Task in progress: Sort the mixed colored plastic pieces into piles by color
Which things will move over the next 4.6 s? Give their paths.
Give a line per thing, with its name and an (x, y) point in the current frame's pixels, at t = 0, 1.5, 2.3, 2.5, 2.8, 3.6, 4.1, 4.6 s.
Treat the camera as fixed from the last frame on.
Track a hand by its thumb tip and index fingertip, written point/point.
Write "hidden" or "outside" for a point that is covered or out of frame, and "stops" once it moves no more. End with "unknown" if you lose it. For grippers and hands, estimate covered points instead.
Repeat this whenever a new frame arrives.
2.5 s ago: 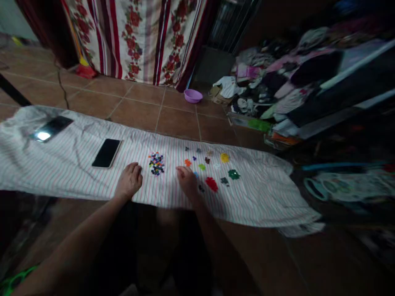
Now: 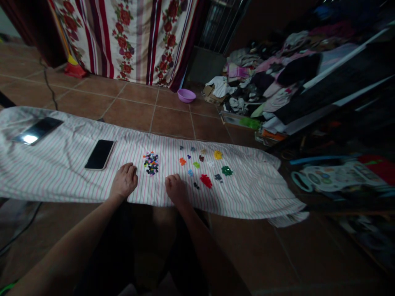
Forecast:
small white plastic piece: (168, 178) (212, 166) hidden hidden hidden hidden hidden hidden
right hand: (167, 179)/(167, 182) (215, 169)/(213, 166) (208, 167)/(205, 164) (189, 170)/(184, 167) (163, 173)/(160, 167) (148, 185)/(148, 173) (151, 180)/(148, 170) (149, 159)/(147, 153)

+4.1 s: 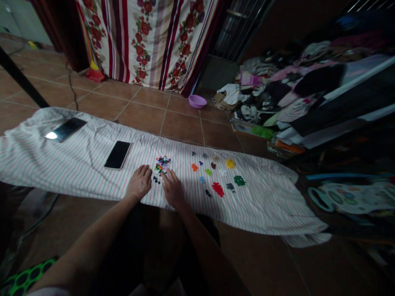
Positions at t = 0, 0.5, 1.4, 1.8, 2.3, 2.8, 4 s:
small green plastic piece: hidden hidden hidden hidden hidden (164, 173) (184, 176)
right hand: (164, 183)/(161, 173) (162, 163)/(160, 156) (170, 171)/(168, 163) (171, 174)/(167, 174) (165, 176)/(162, 175) (164, 178)/(161, 176) (185, 179)/(181, 176)

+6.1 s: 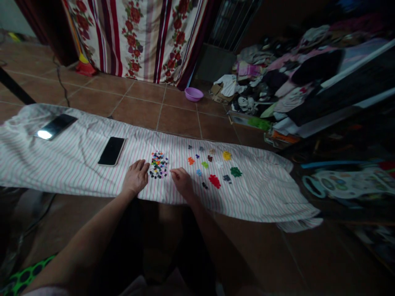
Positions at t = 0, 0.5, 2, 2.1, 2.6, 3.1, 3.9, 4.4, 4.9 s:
pile of mixed colored plastic pieces: (159, 165) (159, 165) (159, 165) (159, 165) (161, 164) (166, 162) (160, 165) (158, 167) (160, 164)
small green plastic piece: hidden hidden (167, 167) (173, 168) (214, 179) (239, 177) hidden hidden hidden
left hand: (146, 172)/(149, 164) (146, 172)/(149, 164) (148, 172)/(150, 165) (149, 173)/(150, 164) (164, 174)/(161, 157) (172, 165)/(172, 158) (161, 175)/(163, 167) (161, 176)/(152, 159) (157, 169)/(157, 157)
right hand: (173, 173)/(169, 172) (160, 170)/(160, 167) (170, 167)/(167, 166) (176, 168)/(173, 168) (217, 178)/(213, 179) (241, 176)/(240, 178) (229, 175)/(225, 173) (176, 172)/(172, 169) (169, 163)/(165, 159)

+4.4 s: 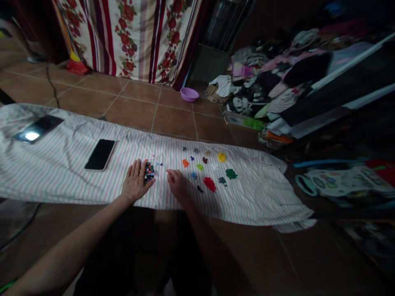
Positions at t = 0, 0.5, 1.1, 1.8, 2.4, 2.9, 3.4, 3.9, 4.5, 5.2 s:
left hand: (153, 180)/(144, 162) (149, 172)/(149, 159) (145, 172)/(148, 163) (147, 172)/(151, 162) (152, 174)/(155, 165) (152, 175)/(154, 165) (153, 177)/(156, 167) (148, 173)/(153, 163) (150, 174)/(155, 166) (152, 174)/(155, 166)
right hand: (169, 175)/(166, 172) (162, 166)/(158, 162) (160, 164)/(156, 162) (155, 161)/(151, 161) (166, 164)/(166, 163) (169, 169)/(167, 166) (169, 169)/(166, 168) (169, 172)/(165, 170) (167, 168)/(162, 165) (160, 165)/(155, 161)

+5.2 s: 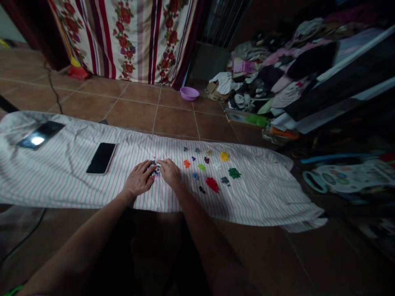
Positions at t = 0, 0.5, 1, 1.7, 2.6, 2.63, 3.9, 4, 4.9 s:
small white plastic piece: hidden hidden hidden (161, 166) (178, 167) (180, 167) (219, 164) (218, 163) hidden
right hand: (162, 167)/(157, 162) (165, 167)/(157, 163) (163, 169)/(156, 163) (162, 168)/(161, 166) (180, 170)/(176, 168) (182, 169)/(179, 167) (223, 165)/(219, 163) (222, 164)/(218, 161) (162, 166)/(156, 164)

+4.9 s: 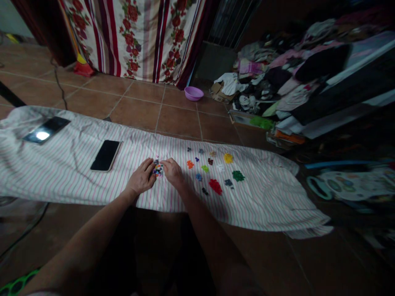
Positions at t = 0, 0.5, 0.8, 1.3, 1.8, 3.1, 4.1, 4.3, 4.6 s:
small white plastic piece: hidden hidden hidden hidden (166, 166) (199, 172) (224, 168) hidden hidden
right hand: (165, 166)/(159, 163) (165, 169)/(160, 167) (166, 169)/(162, 168) (168, 166)/(163, 163) (169, 166)/(167, 166) (202, 175)/(198, 172) (228, 171)/(224, 167) (229, 170)/(226, 166) (205, 169)/(200, 166)

